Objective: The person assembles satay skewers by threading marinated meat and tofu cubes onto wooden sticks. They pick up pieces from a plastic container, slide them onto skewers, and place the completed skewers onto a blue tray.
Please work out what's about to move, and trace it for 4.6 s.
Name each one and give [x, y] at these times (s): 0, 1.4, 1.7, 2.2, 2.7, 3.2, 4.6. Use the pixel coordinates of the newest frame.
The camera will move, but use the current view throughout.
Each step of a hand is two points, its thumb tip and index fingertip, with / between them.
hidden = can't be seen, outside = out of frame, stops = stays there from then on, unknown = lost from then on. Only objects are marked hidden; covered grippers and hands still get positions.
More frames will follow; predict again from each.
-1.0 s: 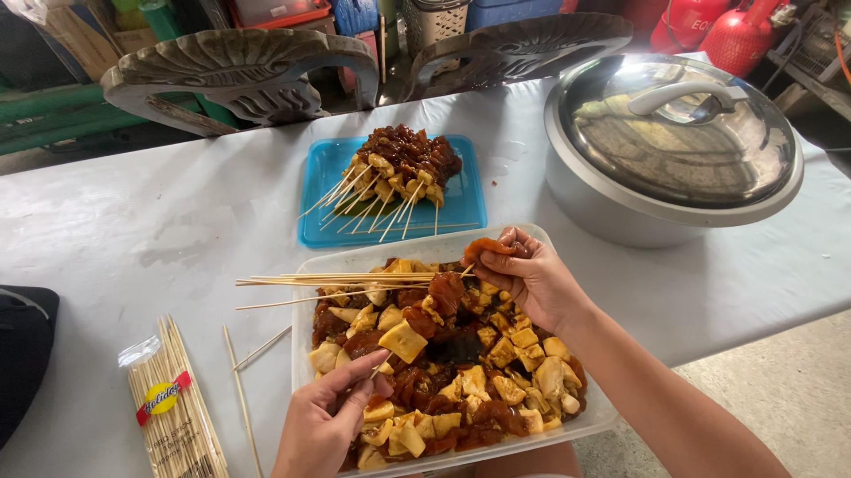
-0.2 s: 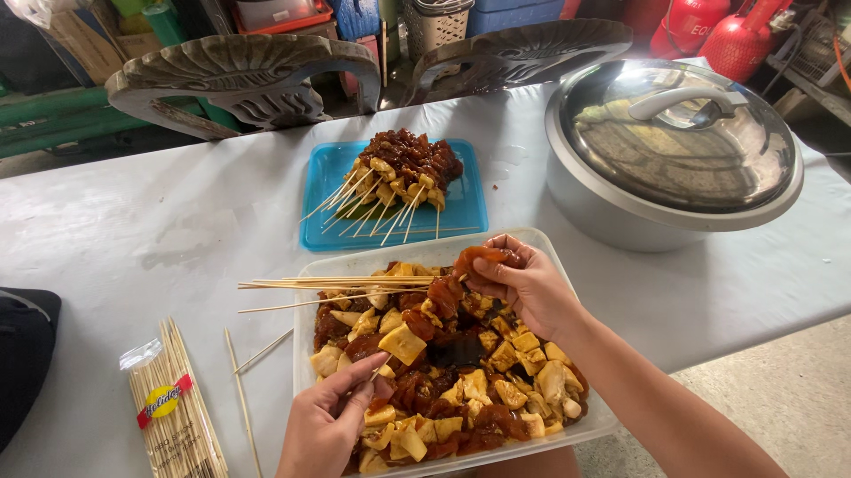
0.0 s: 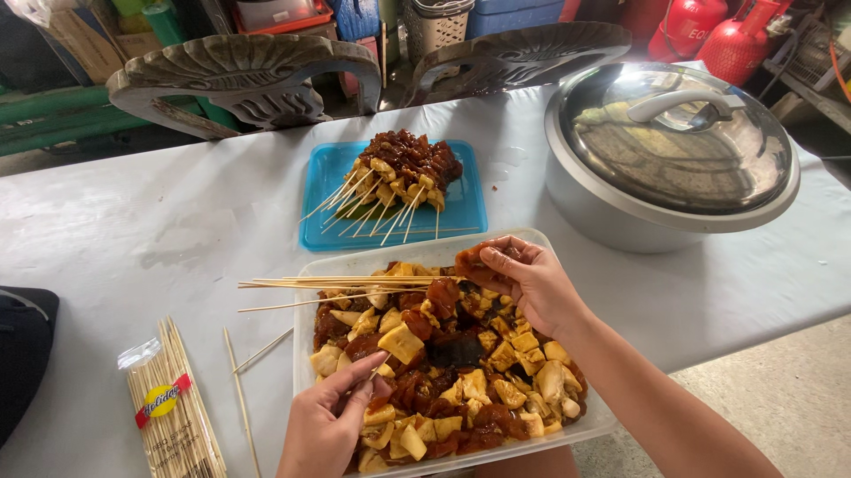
wooden skewer with tofu and meat: [419, 325] [426, 329] [420, 326] [425, 326] [423, 322] [407, 312] [408, 306]
large marinated meat slice: [477, 262] [470, 278] [464, 273] [457, 283] [456, 279] [447, 267] [440, 254]
right hand: [489, 250]/[482, 250] [473, 258]/[467, 260] [475, 257]/[465, 259] [472, 258]/[462, 261] [473, 256]/[453, 257] [463, 283]/[453, 262] [449, 311]/[440, 275]

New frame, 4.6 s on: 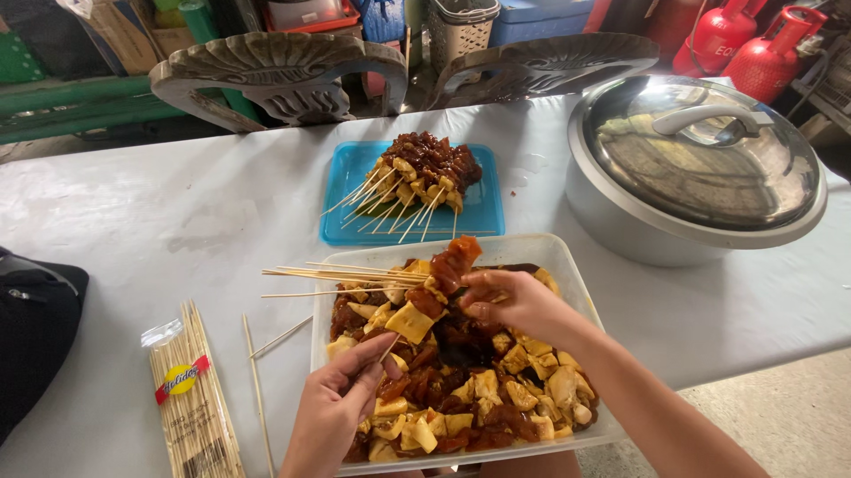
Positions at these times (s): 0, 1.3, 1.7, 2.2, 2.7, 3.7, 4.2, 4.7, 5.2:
wooden skewer with tofu and meat: [425, 303] [463, 300] [464, 305] [465, 310] [464, 312] [463, 316] [415, 313] [417, 323] [429, 335]
large marinated meat slice: [460, 254] [494, 241] [498, 246] [505, 251] [503, 249] [492, 272] [447, 263] [456, 275] [471, 290]
small marinated meat piece: hidden hidden hidden hidden hidden hidden hidden [495, 293] [503, 259]
left hand: [378, 370]/[393, 336] [430, 363]/[440, 339] [431, 363]/[442, 345] [429, 364]/[439, 348] [426, 367]/[437, 349] [427, 367]/[437, 351] [377, 366]/[386, 346] [373, 374]/[387, 349] [382, 383]/[396, 361]
right hand: [466, 310]/[458, 274] [468, 290]/[454, 285] [492, 266]/[474, 266] [506, 259]/[489, 258] [498, 264]/[478, 258] [512, 254]/[497, 251] [482, 347]/[474, 317] [497, 282]/[476, 277] [518, 249]/[503, 242]

